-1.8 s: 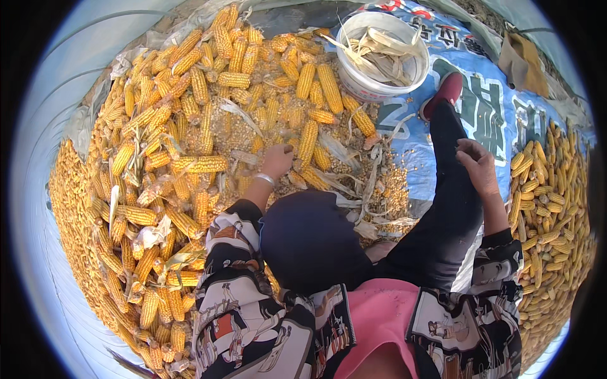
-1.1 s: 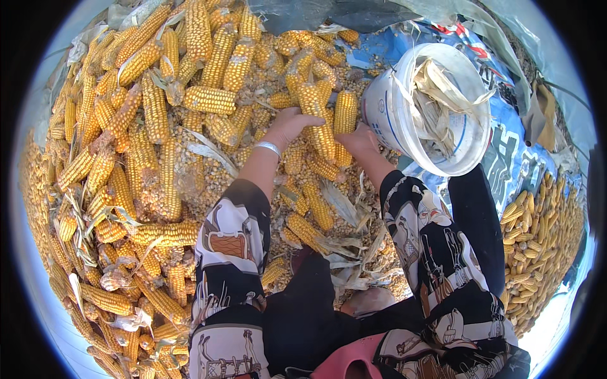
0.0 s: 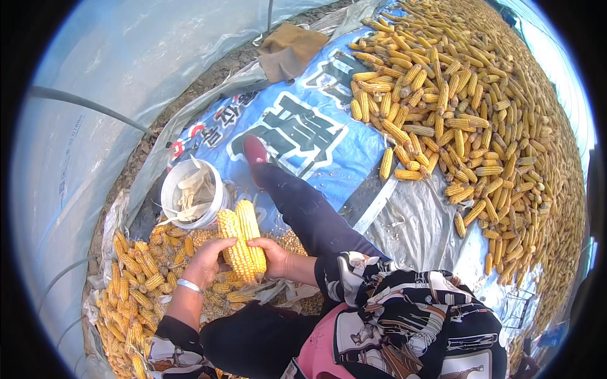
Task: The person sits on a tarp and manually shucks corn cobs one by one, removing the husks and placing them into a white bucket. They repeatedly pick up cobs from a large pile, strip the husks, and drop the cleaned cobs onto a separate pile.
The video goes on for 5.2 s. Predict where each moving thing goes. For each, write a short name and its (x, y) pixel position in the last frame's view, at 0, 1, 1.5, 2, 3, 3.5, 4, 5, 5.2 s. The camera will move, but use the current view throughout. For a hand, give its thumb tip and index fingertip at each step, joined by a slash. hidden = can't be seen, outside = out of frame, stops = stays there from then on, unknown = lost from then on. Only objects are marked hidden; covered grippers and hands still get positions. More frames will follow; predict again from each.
orange corn cob with bare tip: (212, 260) (212, 260) (214, 259) (206, 254) (216, 278) (267, 208) hidden hidden hidden
yellow corn cob: (234, 234) (234, 234) (231, 235) (256, 240) (234, 264) (278, 222) hidden hidden hidden
left hand: (236, 237)/(244, 237) (210, 286)/(209, 284) (221, 265)/(215, 262) (210, 261)/(205, 256) (216, 279)/(223, 274) (275, 221)/(272, 200) (242, 214)/(239, 202) (227, 286)/(224, 280) (227, 294)/(226, 290)
right hand: (252, 242)/(238, 243) (239, 223)/(239, 223) (237, 239)/(232, 227) (257, 248)/(256, 236) (229, 265)/(228, 266) (281, 209)/(260, 204) (377, 158)/(362, 158) (225, 257)/(215, 258) (236, 248)/(230, 245)

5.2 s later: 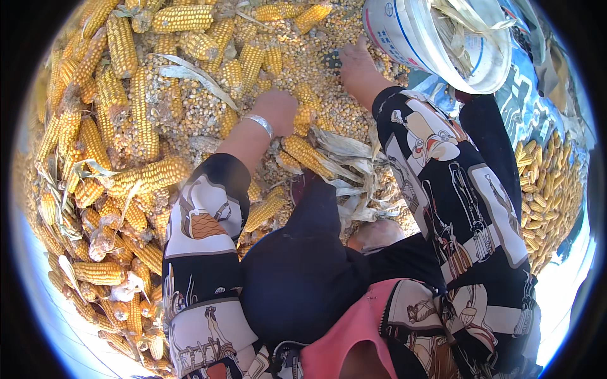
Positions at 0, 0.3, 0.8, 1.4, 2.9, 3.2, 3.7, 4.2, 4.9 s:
bunch of short corn cobs: (301, 118) (301, 132) (318, 113) (335, 122) hidden hidden hidden hidden hidden
corn cob with husk: (306, 156) (306, 156) (306, 156) (306, 156) (306, 156) (306, 156) (308, 153) (372, 144) (377, 128)
yellow corn cob: hidden hidden hidden (270, 105) (270, 105) (270, 105) (264, 103) (261, 101) (295, 146)
left hand: (282, 127)/(283, 116) (287, 150)/(280, 136) (312, 118)/(315, 113) (319, 134)/(325, 106) (250, 171)/(232, 144) (238, 111)/(224, 92) (268, 82)/(266, 64) (285, 80)/(257, 66) (309, 136)/(297, 113)
right hand: (361, 90)/(355, 76) (386, 134)/(389, 106) (337, 122)/(331, 108) (360, 131)/(339, 108) (488, 221)/(483, 208) (379, 183)/(372, 167) (320, 176)/(324, 148) (369, 167)/(366, 141) (377, 146)/(370, 111)

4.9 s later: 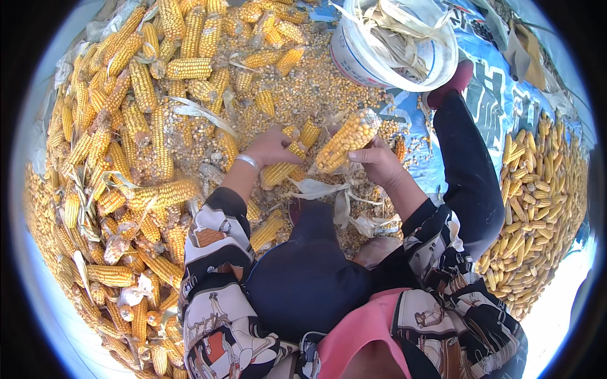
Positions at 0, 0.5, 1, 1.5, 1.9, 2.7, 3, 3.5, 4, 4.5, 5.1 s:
corn cob with husk: (346, 140) (339, 163) (541, 260) hidden hidden hidden hidden hidden hidden hidden hidden
yellow corn cob: (283, 166) (350, 217) (557, 289) hidden hidden hidden hidden hidden hidden hidden hidden
small reddish corn cob: (399, 149) (399, 149) (399, 149) (399, 149) (399, 149) (404, 140) (402, 126) (367, 123) (336, 121) (348, 182) (550, 249)
short yellow corn cob: (266, 102) (266, 102) (266, 102) (266, 102) (266, 102) (266, 102) (266, 102) (266, 95) (275, 102) (331, 159) (565, 280)
stubby yellow corn cob: hidden hidden hidden hidden (310, 130) (310, 130) (310, 130) (313, 130) (315, 131) (340, 168) (560, 263)
small orange cob piece: hidden hidden hidden hidden (274, 169) (286, 167) (290, 166) (293, 174) (298, 185) (306, 205) hidden
left hand: (298, 161)/(287, 144) (295, 123)/(305, 127) (560, 283)/(559, 254) (461, 132)/(442, 117) (269, 172)/(263, 168) (297, 178)/(298, 169) (294, 174)/(289, 161) (291, 98)/(280, 106) (273, 106)/(278, 105) (315, 218)/(305, 195) (553, 298)/(563, 279)
right hand: (348, 155)/(342, 129) (342, 169)/(308, 150) (542, 263)/(550, 238) (526, 230)/(524, 220) (403, 150)/(403, 146) (403, 141)/(406, 133) (414, 121)/(400, 110) (313, 151)/(305, 139) (324, 130)/(323, 117) (357, 157)/(325, 148) (539, 270)/(540, 241)

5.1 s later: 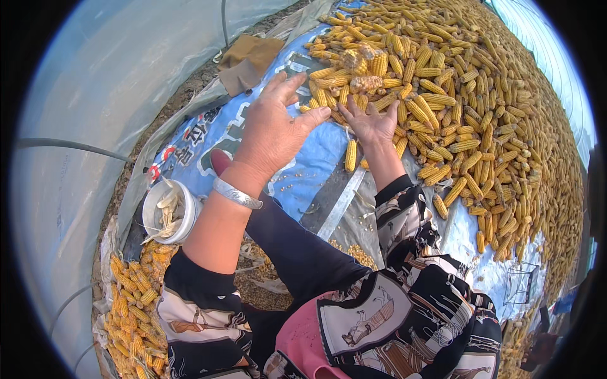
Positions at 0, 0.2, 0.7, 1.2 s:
left hand: (316, 119)/(303, 96) (237, 177)/(231, 160) (221, 333)/(220, 334) (226, 329)/(224, 333)
right hand: (385, 103)/(356, 103) (330, 141)/(318, 144) (235, 293)/(229, 292) (242, 297)/(240, 296)

